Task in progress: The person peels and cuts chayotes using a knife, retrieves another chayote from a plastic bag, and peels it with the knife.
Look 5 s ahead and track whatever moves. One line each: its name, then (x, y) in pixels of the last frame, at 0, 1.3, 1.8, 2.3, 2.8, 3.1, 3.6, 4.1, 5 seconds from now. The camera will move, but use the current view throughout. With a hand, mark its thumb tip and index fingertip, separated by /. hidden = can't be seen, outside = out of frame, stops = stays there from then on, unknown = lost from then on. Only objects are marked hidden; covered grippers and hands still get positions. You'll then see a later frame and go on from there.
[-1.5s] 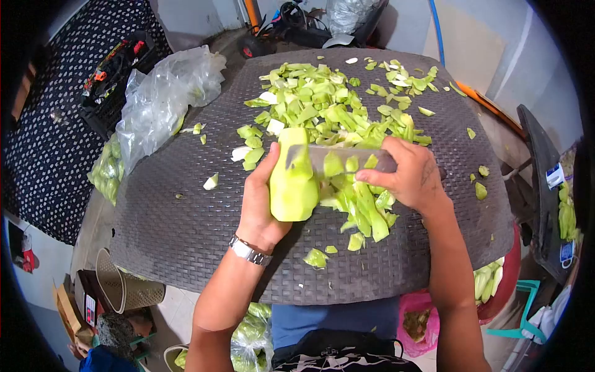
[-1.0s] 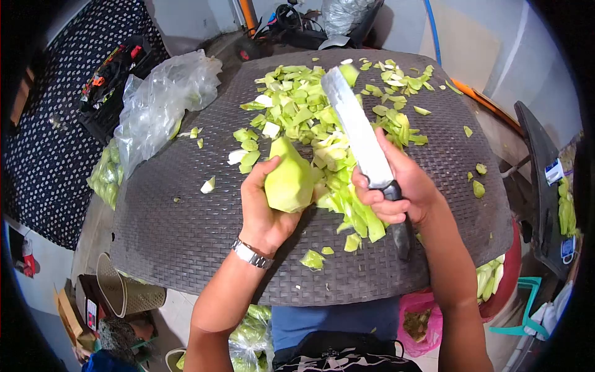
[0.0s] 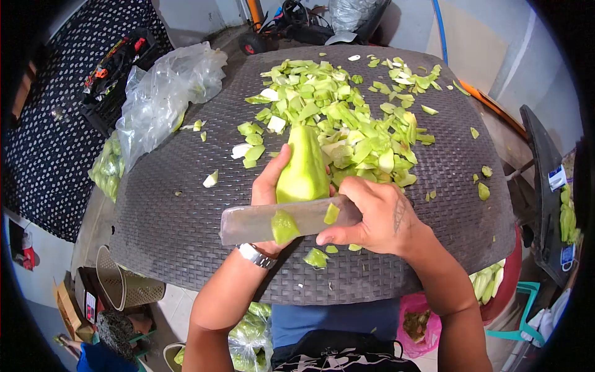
kitchen knife with black handle: (311, 218) (370, 134) (352, 137) (354, 134) (345, 165) (357, 138) (318, 207) (332, 183) (340, 179)
peeled pale green chayote: (303, 172) (311, 184) (304, 173) (303, 180) (319, 182) (306, 175) (311, 170) (311, 180) (311, 180)
left hand: (281, 146)/(317, 149) (283, 146)/(329, 152) (293, 150)/(314, 149) (290, 155)/(313, 158) (331, 198)/(332, 162) (294, 152)/(314, 151) (288, 150)/(325, 155) (287, 154)/(319, 157) (289, 149)/(322, 157)
right hand: (317, 244)/(348, 201) (373, 155)/(400, 160) (358, 156)/(384, 175) (364, 151)/(385, 174) (355, 177)/(386, 182) (369, 156)/(392, 175) (327, 231)/(363, 202) (341, 202)/(377, 180) (346, 195)/(381, 170)

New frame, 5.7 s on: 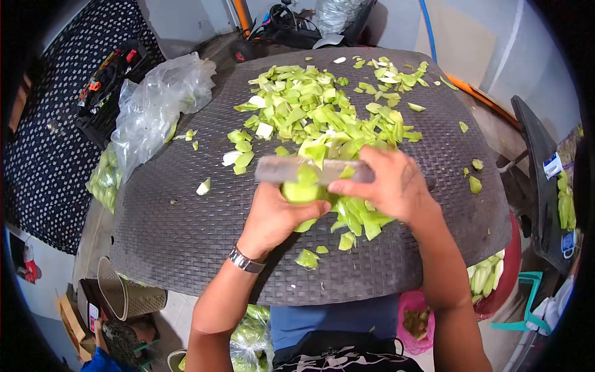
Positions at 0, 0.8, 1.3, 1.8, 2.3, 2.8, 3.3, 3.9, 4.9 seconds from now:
kitchen knife with black handle: (330, 171) (353, 160) (372, 164) (364, 158) (376, 134) (368, 209) (345, 252) (334, 255) (336, 254)
peeled pale green chayote: (304, 193) (345, 220) (308, 190) (328, 208) (280, 174) (308, 192) (325, 231) (326, 228) (328, 227)
left hand: (326, 208)/(308, 163) (340, 264)/(348, 167) (319, 218)/(300, 147) (330, 243)/(329, 152) (265, 151)/(301, 160) (289, 162)/(323, 160) (294, 203)/(326, 195) (286, 197)/(328, 194) (277, 195)/(330, 193)
right hand: (334, 190)/(368, 170) (371, 185)/(373, 138) (394, 180)/(385, 125) (389, 178)/(383, 120) (392, 160)/(396, 144) (379, 237)/(358, 236) (356, 288)/(356, 253) (344, 287)/(361, 246) (346, 280)/(364, 230)

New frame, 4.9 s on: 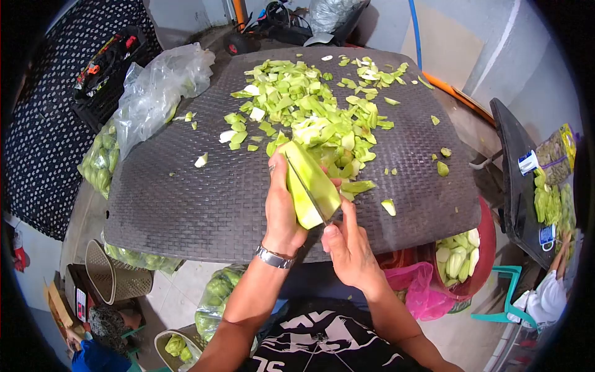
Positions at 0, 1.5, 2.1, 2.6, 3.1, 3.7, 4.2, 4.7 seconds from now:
kitchen knife with black handle: (316, 206) (318, 204) (306, 213) (301, 237) (301, 231) (297, 220) (297, 215) (299, 224)
peeled pale green chayote: (310, 185) (305, 184) (303, 186) (310, 199) (313, 203) (311, 199) stops
left hand: (270, 157)/(312, 159) (261, 166)/(293, 148) (253, 157)/(282, 142) (293, 167)/(318, 163) (299, 172)/(327, 165) (299, 167)/(321, 160) (303, 167)/(320, 156) (296, 170)/(317, 156)
right hand: (324, 225)/(339, 191) (332, 224)/(334, 199) (320, 227)/(341, 179) (309, 254)/(330, 180) (312, 253)/(324, 184) (315, 247)/(330, 172) (329, 244)/(333, 172) (328, 242)/(323, 175)

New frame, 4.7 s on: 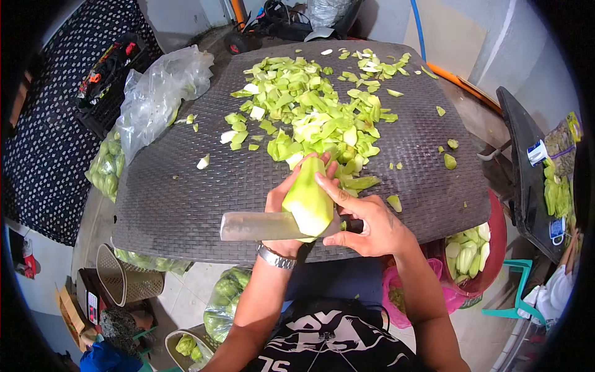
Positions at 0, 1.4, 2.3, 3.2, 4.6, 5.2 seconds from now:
kitchen knife with black handle: (297, 225) (337, 190) (346, 163) (351, 158) (343, 178) (343, 178)
peeled pale green chayote: (309, 197) (330, 187) (337, 167) (333, 151) (324, 149) (288, 153)
left hand: (294, 169)/(316, 153) (342, 204)/(325, 155) (349, 187)/(330, 130) (341, 169)/(324, 128) (339, 165)/(316, 132) (275, 135)/(285, 127)
right hand: (329, 243)/(321, 173) (348, 199)/(350, 184) (357, 171)/(362, 179) (348, 165)/(364, 170) (346, 189)/(348, 188) (338, 182)/(335, 191)

